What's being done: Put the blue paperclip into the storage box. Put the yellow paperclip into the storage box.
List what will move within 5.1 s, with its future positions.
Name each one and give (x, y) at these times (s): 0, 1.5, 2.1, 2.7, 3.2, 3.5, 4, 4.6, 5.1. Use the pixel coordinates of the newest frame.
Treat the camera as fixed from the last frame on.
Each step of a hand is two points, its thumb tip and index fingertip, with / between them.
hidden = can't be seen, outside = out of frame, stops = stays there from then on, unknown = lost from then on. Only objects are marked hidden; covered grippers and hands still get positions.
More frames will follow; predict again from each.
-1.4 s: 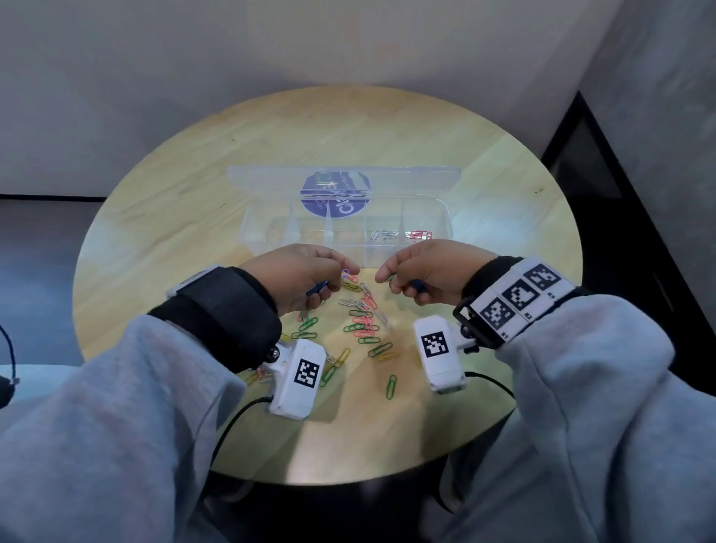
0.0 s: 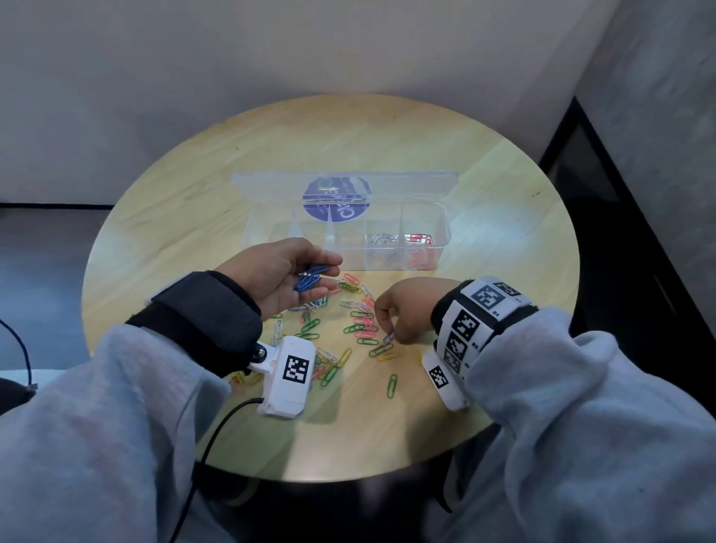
bunch of blue paperclips: (310, 278) (348, 252) stops
bunch of yellow paperclips: hidden hidden hidden hidden hidden (312, 305) hidden hidden (242, 311)
bunch of yellow paperclips: hidden hidden hidden hidden (417, 332) (410, 339) (412, 317) (414, 286) hidden
left hand: (319, 253)/(343, 261) (332, 196)/(346, 203) (392, 352)/(392, 336) (371, 345)/(378, 346) (325, 292)/(340, 281) (314, 293)/(331, 295) (349, 351)/(342, 343) (343, 342)/(338, 339) (248, 297)/(237, 298)
right hand: (406, 329)/(390, 332) (381, 205)/(362, 203) (424, 321)/(416, 280) (407, 359)/(401, 315) (417, 346)/(412, 324) (421, 335)/(413, 334) (420, 322)/(401, 322) (402, 270)/(405, 274) (333, 310)/(362, 313)

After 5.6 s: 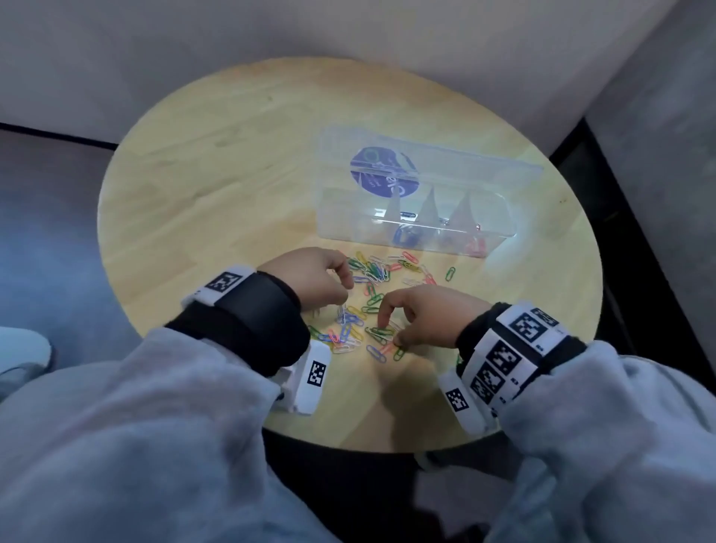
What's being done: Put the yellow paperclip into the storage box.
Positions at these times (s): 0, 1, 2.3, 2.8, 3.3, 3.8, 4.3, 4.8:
bunch of yellow paperclips: hidden hidden hidden hidden (425, 318) (422, 318) (419, 318) (409, 323)
left hand: (344, 289)/(355, 282) (354, 322)/(353, 320) (328, 342)/(321, 340) (318, 354)/(320, 349) (314, 352)/(318, 347) (331, 350)/(320, 349) (319, 346)/(317, 345) (320, 347)/(327, 348)
right hand: (392, 338)/(379, 322) (397, 341)/(398, 332) (408, 349)/(406, 344) (430, 336)/(413, 329) (415, 335)/(415, 334) (416, 325)/(424, 325) (408, 307)/(396, 308) (396, 309)/(392, 315)

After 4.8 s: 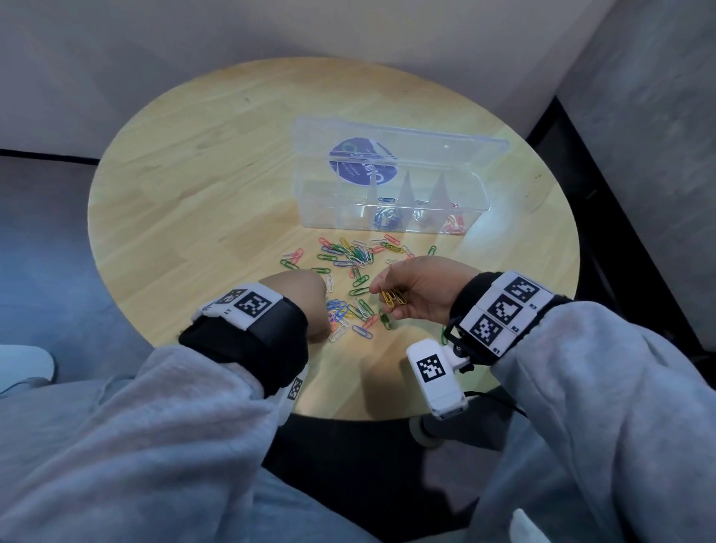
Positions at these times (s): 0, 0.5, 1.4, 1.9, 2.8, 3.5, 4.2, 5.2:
bunch of yellow paperclips: hidden hidden hidden hidden (309, 278) (209, 228) (230, 250) (324, 198)
bunch of yellow paperclips: (392, 298) hidden hidden (351, 302) hidden hidden hidden (386, 188)
left hand: (309, 327)/(316, 327) (303, 278)/(289, 268) (287, 297)/(285, 294) (295, 333)/(296, 320) (299, 278)/(286, 266) (215, 205)/(223, 210) (247, 223)/(252, 226) (312, 152)/(347, 158)
right hand: (379, 286)/(374, 291) (354, 313)/(360, 311) (350, 304)/(350, 295) (350, 304)/(354, 296) (363, 293)/(368, 283) (280, 325)/(286, 320) (298, 312)/(298, 311) (395, 187)/(372, 173)

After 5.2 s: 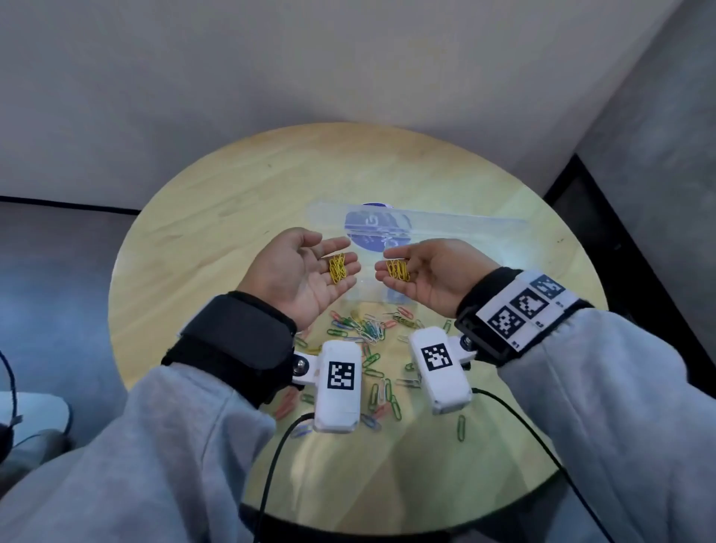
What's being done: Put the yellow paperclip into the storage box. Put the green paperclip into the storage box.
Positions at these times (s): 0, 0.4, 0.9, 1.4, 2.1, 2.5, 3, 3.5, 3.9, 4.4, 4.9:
bunch of yellow paperclips: (337, 269) (363, 277) stops
bunch of green paperclips: hidden hidden hidden hidden (441, 398) (483, 364) (472, 399) (461, 432) (460, 414) (472, 393) (479, 366)
left hand: (323, 238)/(357, 243) (360, 212)/(384, 221) (389, 335)/(380, 342) (375, 399)/(366, 397) (378, 377)/(380, 375) (379, 345)/(405, 352) (380, 393)/(370, 388) (366, 404)/(356, 394) (396, 410)/(380, 383) (390, 395)/(390, 380) (397, 401)/(378, 392)
right hand: (407, 269)/(384, 254) (392, 244)/(374, 239) (445, 335)/(440, 342) (451, 388)/(428, 381) (457, 389)/(448, 395) (486, 364)/(474, 369) (482, 417)/(477, 412) (463, 426)/(457, 425) (471, 412)/(471, 413) (476, 395)/(481, 395) (478, 371)/(488, 369)

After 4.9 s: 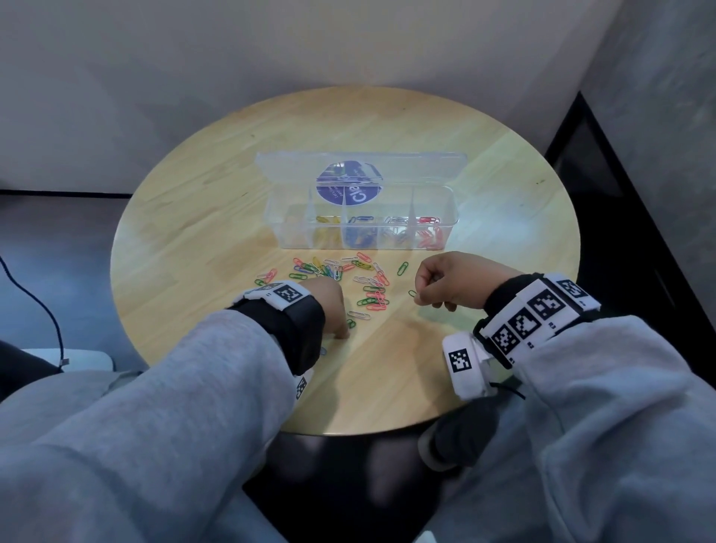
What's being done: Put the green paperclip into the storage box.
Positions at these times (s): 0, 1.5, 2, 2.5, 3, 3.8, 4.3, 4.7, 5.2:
bunch of green paperclips: (414, 294) hidden hidden (415, 277) (407, 270) hidden hidden hidden (413, 283)
left hand: (346, 331)/(333, 326) (315, 299)/(329, 290) (320, 302)/(327, 302) (318, 245)/(313, 247) (331, 273)/(318, 274) (323, 294)/(318, 285) (313, 295)/(328, 292) (322, 301)/(324, 298) (323, 290)/(316, 287)
right hand: (415, 300)/(421, 296) (414, 269)/(403, 263) (423, 276)/(409, 275) (400, 276)/(404, 273) (403, 263)/(386, 266) (378, 288)/(365, 282) (382, 292)/(374, 287) (386, 286)/(382, 290) (401, 284)/(402, 279)

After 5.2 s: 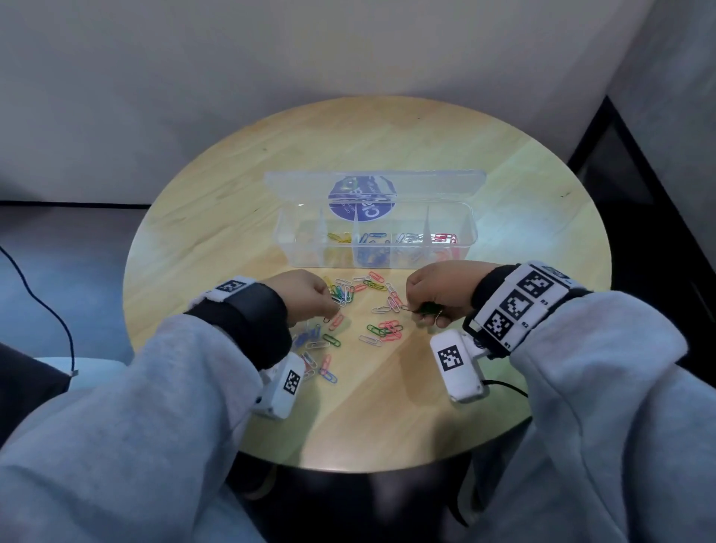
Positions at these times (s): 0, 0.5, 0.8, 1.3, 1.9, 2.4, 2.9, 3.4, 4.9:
bunch of green paperclips: hidden (313, 282) hidden hidden hidden hidden (336, 296) hidden (252, 244)
bunch of green paperclips: (428, 308) (421, 306) hidden hidden hidden (426, 312) (430, 294) (431, 282) (360, 237)
left hand: (333, 314)/(325, 312) (320, 276)/(318, 272) (336, 300)/(342, 293) (322, 337)/(336, 334) (321, 336)/(335, 333) (333, 334)/(335, 330) (339, 290)/(336, 278) (379, 324)/(384, 319) (272, 236)/(271, 237)
right hand: (415, 308)/(417, 305) (413, 302)/(394, 307) (395, 326)/(384, 327) (389, 331)/(385, 326) (413, 332)/(410, 330) (407, 313)/(410, 313) (419, 287)/(403, 291) (400, 266)/(408, 281) (354, 228)/(338, 222)

